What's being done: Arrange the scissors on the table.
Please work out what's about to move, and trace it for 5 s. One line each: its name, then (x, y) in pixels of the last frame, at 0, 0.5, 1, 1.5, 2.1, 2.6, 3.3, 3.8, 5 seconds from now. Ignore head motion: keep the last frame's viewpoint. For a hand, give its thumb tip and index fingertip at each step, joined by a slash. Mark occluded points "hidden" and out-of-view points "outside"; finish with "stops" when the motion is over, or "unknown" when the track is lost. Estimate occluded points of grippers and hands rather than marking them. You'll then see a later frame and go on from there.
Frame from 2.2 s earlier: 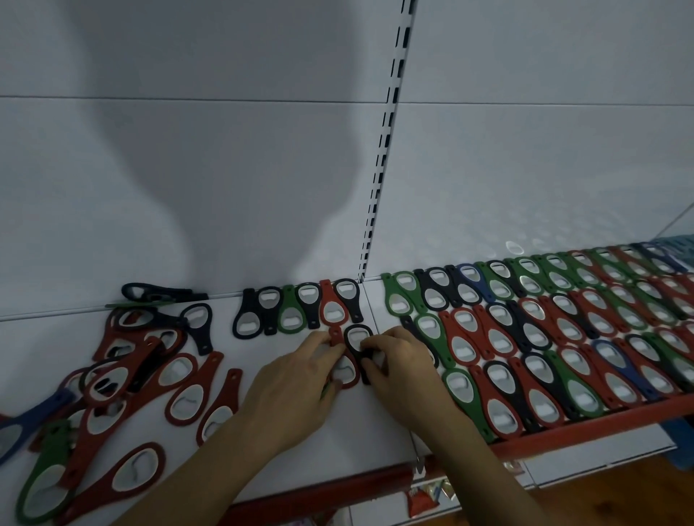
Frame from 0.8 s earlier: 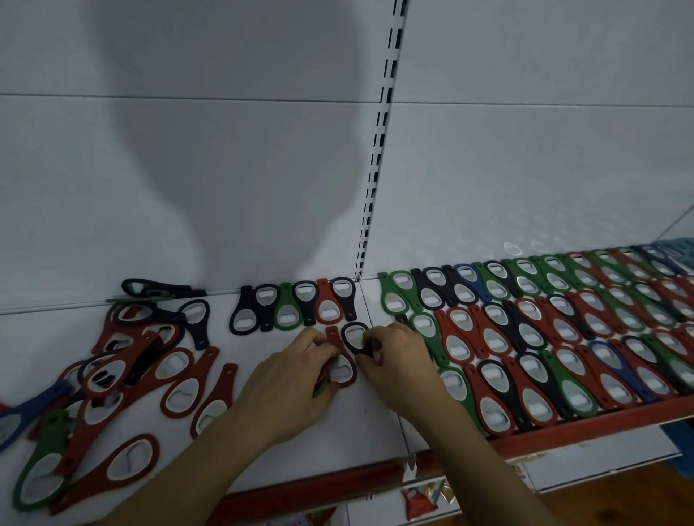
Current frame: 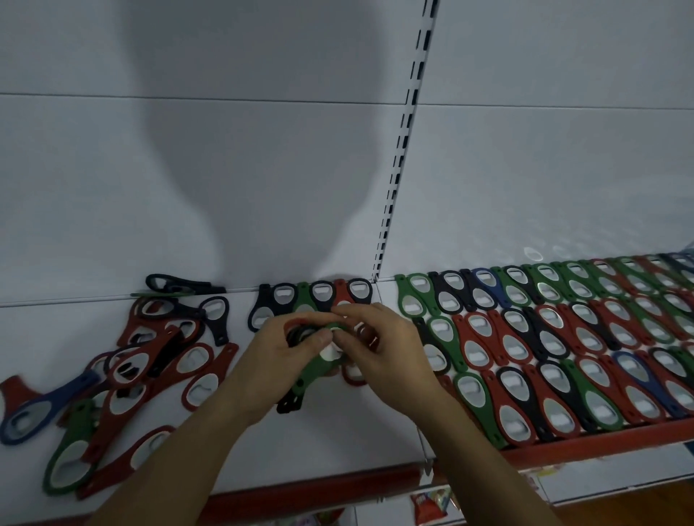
red bottle opener: (354, 370) (354, 370) (354, 370) (353, 360) (344, 359) (336, 358) stops
left hand: (330, 329)/(345, 318) (310, 377)/(314, 345) (332, 380)/(332, 346) (335, 385)/(333, 346) (307, 344)/(325, 326) (265, 352)/(270, 341) (307, 384)/(300, 352) (307, 383)/(305, 354) (281, 390)/(282, 350)
right hand: (339, 329)/(331, 308) (330, 316)/(320, 303) (383, 348)/(379, 340) (354, 369)/(370, 345) (330, 342)/(333, 321) (312, 388)/(299, 373) (353, 366)/(363, 345) (333, 372)/(337, 351) (337, 345)/(335, 332)

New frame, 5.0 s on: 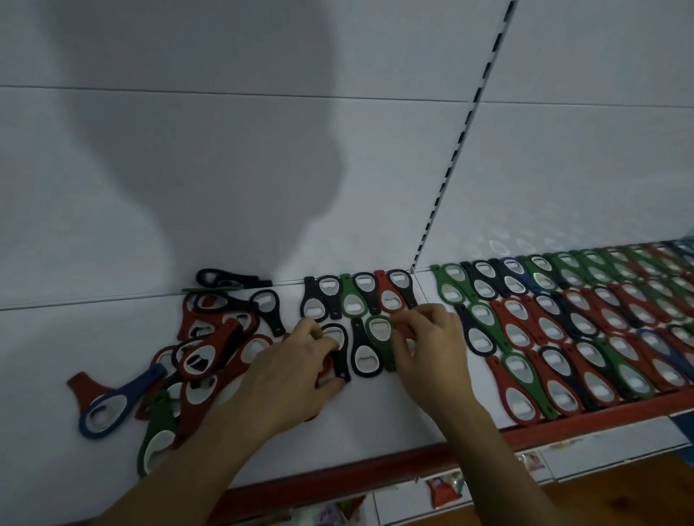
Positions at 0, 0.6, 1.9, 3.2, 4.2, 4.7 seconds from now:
red bottle opener: hidden (305, 393) (318, 360) (324, 357) (316, 351) (316, 351)
red bottle opener: hidden hidden hidden hidden (368, 362) (481, 379)
left hand: (349, 375)/(341, 338) (334, 354)/(329, 326) (267, 369)/(276, 351) (334, 379)/(328, 340) (368, 365)/(386, 343) (455, 376)/(444, 383)
right hand: (396, 331)/(392, 319) (399, 344)/(398, 328) (341, 354)/(320, 356) (414, 349)/(419, 326) (396, 359)/(389, 334) (484, 352)/(479, 345)

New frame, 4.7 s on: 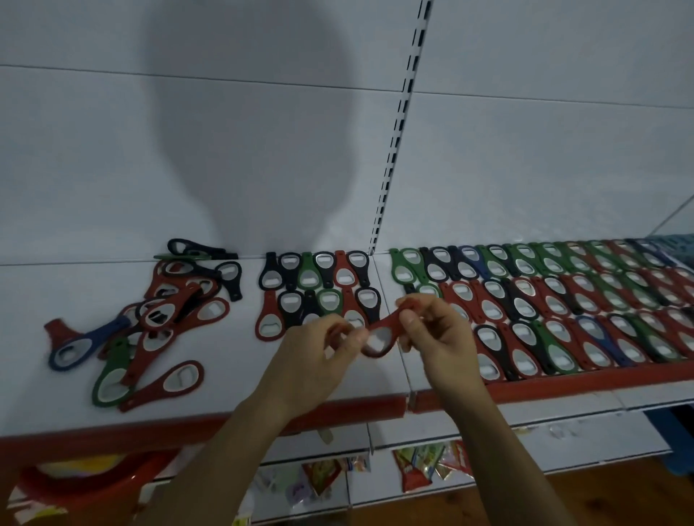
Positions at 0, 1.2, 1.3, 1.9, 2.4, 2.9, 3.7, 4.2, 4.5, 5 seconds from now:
red bottle opener: (385, 333) (388, 360) (387, 360) (386, 360) (385, 360) (384, 360) (373, 355) stops
red bottle opener: hidden (355, 348) (359, 373) stops
blue bottle opener: (83, 346) (83, 346) (83, 346) (83, 346) (83, 346) (83, 346) (55, 331) (74, 307) (84, 295) (84, 295)
left hand: (363, 329)/(362, 340) (358, 347)/(358, 343) (355, 372)/(365, 371) (359, 381)/(368, 370) (361, 386)/(367, 371) (368, 390)/(371, 367) (164, 357)/(133, 287) (133, 286)/(138, 263) (167, 260)/(161, 250) (151, 269)/(152, 242)
right hand: (402, 316)/(397, 309) (411, 361)/(393, 355) (408, 362)/(390, 354) (402, 368)/(388, 352) (401, 365)/(388, 353) (401, 366)/(388, 355) (189, 276)/(195, 244) (204, 267)/(211, 243) (207, 272)/(219, 253) (201, 264)/(188, 245)

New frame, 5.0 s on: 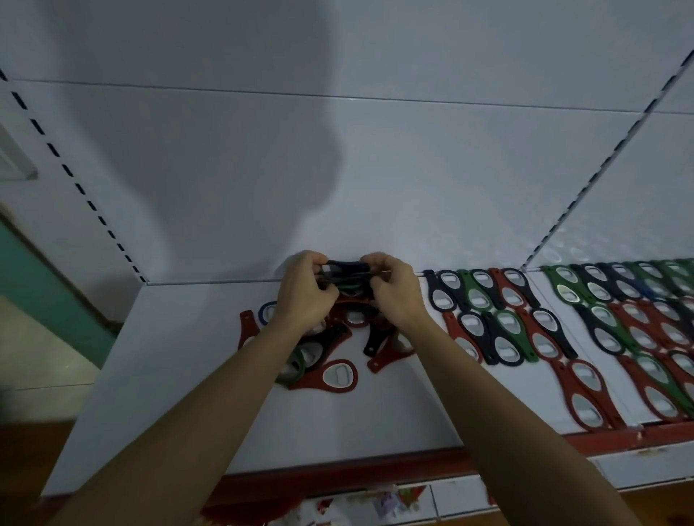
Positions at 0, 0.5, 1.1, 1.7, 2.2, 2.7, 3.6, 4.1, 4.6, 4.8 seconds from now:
red bottle opener: hidden hidden (388, 329) (389, 318) (401, 296) (465, 297) (564, 374) (558, 393) (576, 400) (576, 400)
red bottle opener: hidden hidden hidden hidden hidden hidden hidden (527, 331) (550, 344) (551, 348)
bunch of bottle openers: (349, 277) (344, 312) (357, 320) (357, 313) (341, 289) (382, 308) (575, 369) (562, 375) (584, 389) (583, 393)
left hand: (329, 288)/(326, 261) (354, 346)/(351, 278) (364, 347)/(368, 305) (350, 327)/(358, 313) (344, 303)/(348, 290) (378, 263)/(379, 275) (530, 325)/(515, 310) (512, 317)/(517, 305) (550, 343)/(526, 327) (552, 341)/(523, 325)
right hand: (378, 284)/(361, 264) (382, 306)/(356, 304) (413, 343)/(396, 320) (411, 353)/(400, 314) (431, 298)/(425, 293) (477, 309)/(473, 306) (562, 356)/(564, 346) (554, 375)/(544, 359) (588, 360)/(570, 345) (546, 354)/(537, 326)

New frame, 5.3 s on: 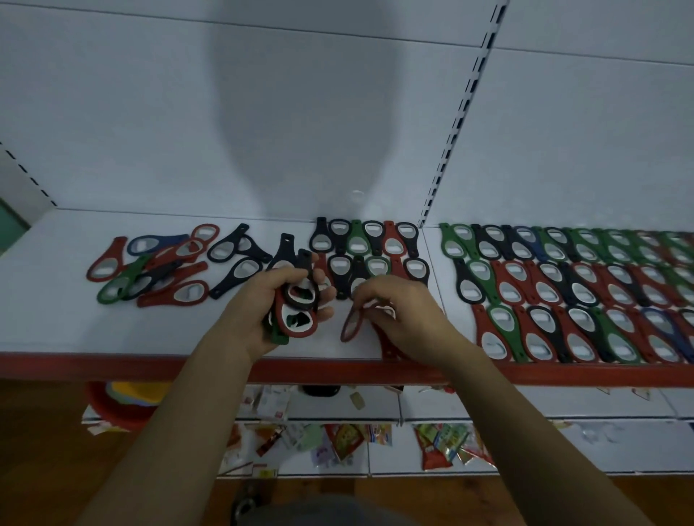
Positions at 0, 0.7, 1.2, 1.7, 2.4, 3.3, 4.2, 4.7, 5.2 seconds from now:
red bottle opener: (354, 320) (354, 337) (366, 340) stops
black bottle opener: hidden hidden hidden (364, 294) (340, 315) (340, 326) stops
black bottle opener: hidden hidden hidden hidden hidden hidden (323, 271) (309, 252) (299, 315)
bunch of bottle openers: (293, 300) (344, 323) (352, 328) (343, 303) (268, 316) (326, 320) (317, 300) (251, 278) (281, 273)
left hand: (310, 276)/(324, 267) (350, 343)/(357, 315) (363, 347)/(367, 322) (367, 316)/(363, 312) (300, 296)/(300, 280) (343, 346)/(334, 322) (317, 250)/(337, 240) (273, 246)/(286, 239) (298, 288)/(281, 297)
right hand: (367, 310)/(356, 304) (434, 319)/(422, 307) (441, 333)/(427, 323) (379, 294)/(376, 286) (347, 317)/(338, 308) (434, 317)/(427, 312) (329, 291)/(338, 290) (327, 253)/(327, 234) (338, 294)/(336, 299)

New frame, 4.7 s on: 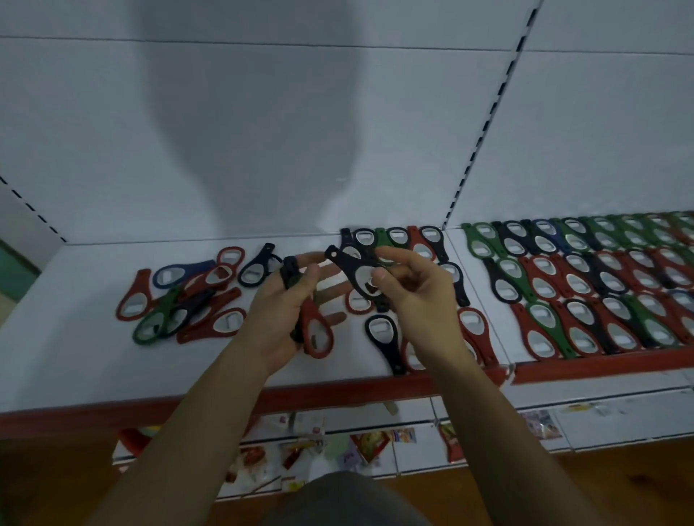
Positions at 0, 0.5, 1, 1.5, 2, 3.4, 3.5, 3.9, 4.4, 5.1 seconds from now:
black bottle opener: (359, 272) (347, 335) (353, 353) (368, 353) stops
red bottle opener: (316, 329) hidden hidden hidden (319, 334) (329, 247) stops
red bottle opener: (303, 313) (303, 313) (303, 313) (303, 313) (303, 313) (303, 313) (303, 313) (303, 313) (301, 314) (327, 295)
bunch of bottle openers: (298, 304) (324, 293) (339, 325) (353, 339) (326, 298) (315, 250) (319, 251) (315, 242) (285, 277) (315, 292)
left hand: (319, 269)/(329, 259) (344, 307)/(326, 317) (356, 354)/(344, 328) (369, 365)/(361, 336) (343, 301)/(363, 288) (332, 266)/(329, 247) (336, 264)/(330, 246) (326, 252)/(324, 233) (283, 283)/(296, 265) (331, 301)/(329, 278)
right hand: (376, 271)/(377, 252) (388, 310)/(385, 316) (464, 319)/(463, 308) (474, 335)/(463, 323) (424, 312)/(421, 301) (368, 236)/(352, 231) (371, 243)/(358, 236) (366, 243)/(356, 231) (296, 307)/(296, 302) (360, 277)/(356, 253)

